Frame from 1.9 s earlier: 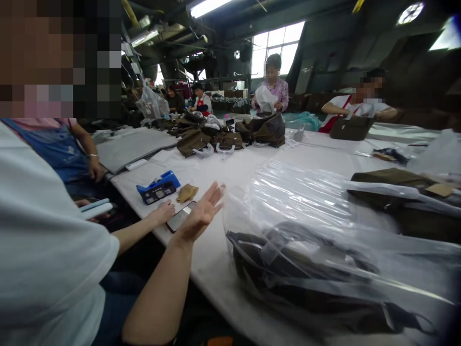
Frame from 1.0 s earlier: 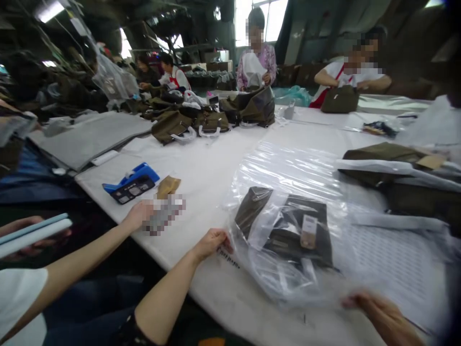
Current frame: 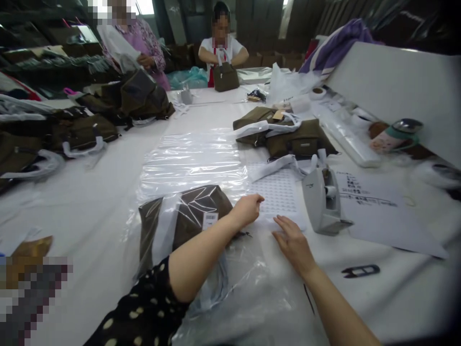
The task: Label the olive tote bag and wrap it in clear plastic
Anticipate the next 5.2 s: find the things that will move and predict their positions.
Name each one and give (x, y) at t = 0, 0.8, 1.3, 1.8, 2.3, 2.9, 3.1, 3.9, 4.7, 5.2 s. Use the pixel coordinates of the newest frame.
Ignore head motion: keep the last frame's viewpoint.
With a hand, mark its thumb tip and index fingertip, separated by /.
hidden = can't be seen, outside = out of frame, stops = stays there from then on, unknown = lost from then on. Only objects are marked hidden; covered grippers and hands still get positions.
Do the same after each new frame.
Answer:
olive tote bag in clear plastic bag: (186, 231) (186, 231) (186, 231) (186, 231) (186, 231) (186, 231) (186, 231) (186, 231) (201, 232) (192, 224)
white sheet of label stickers: (277, 195) (278, 194) (277, 194) (278, 197) (278, 196) (277, 195) (277, 194) (279, 208) stops
small white label sticker: hidden hidden hidden hidden hidden (262, 222) (264, 219) (244, 197) (139, 216) (133, 220)
left hand: (257, 208)/(261, 205) (262, 216)/(259, 208) (263, 219)/(263, 215) (260, 219)/(262, 214) (256, 220)/(259, 214) (257, 221)/(261, 213) (263, 218)/(262, 212) (235, 233)/(238, 221) (130, 242)/(136, 229) (132, 240)/(135, 227)
right hand: (277, 233)/(275, 221) (270, 220)/(270, 218) (264, 223)/(268, 226) (263, 223)/(265, 223) (263, 225)/(262, 226) (266, 225)/(263, 223) (267, 226)/(264, 221) (245, 201)/(249, 202) (136, 206)/(144, 217) (134, 220)/(145, 219)

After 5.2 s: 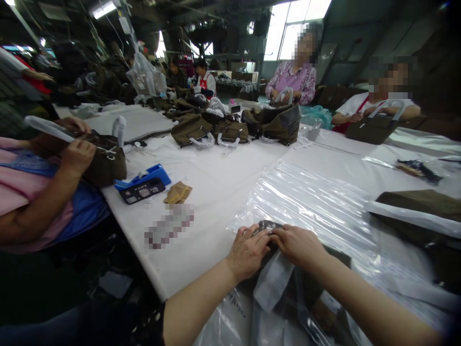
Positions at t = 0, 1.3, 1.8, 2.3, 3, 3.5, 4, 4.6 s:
olive tote bag in clear plastic bag: (299, 271) outside outside (338, 258) (313, 289) (309, 288) (314, 291) (295, 274)
left hand: (266, 249)/(271, 239) (253, 265)/(259, 252) (256, 203)/(258, 209) (253, 251)/(257, 253) outside (264, 327)/(264, 321) (292, 321)/(294, 302) (302, 328)/(317, 313)

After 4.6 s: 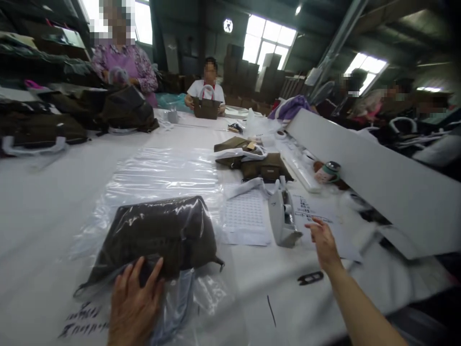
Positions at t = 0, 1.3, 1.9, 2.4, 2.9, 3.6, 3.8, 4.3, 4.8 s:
olive tote bag in clear plastic bag: (155, 245) (161, 246) (170, 236) (164, 242) (160, 279) (153, 278) (165, 283) (157, 267) (160, 277)
left hand: (158, 282)/(159, 261) (161, 288)/(156, 266) outside/(164, 315) outside outside (147, 331)/(139, 297) (147, 329)/(137, 296) (141, 326)/(131, 295) (146, 323)/(133, 295)
right hand: (308, 225)/(309, 221) (149, 250)/(151, 239) (222, 290)/(209, 291) (220, 288)/(211, 290) (186, 328)/(202, 340) (148, 318)/(143, 289) (214, 266)/(212, 251) (294, 222)/(300, 219) (284, 248)/(294, 253)

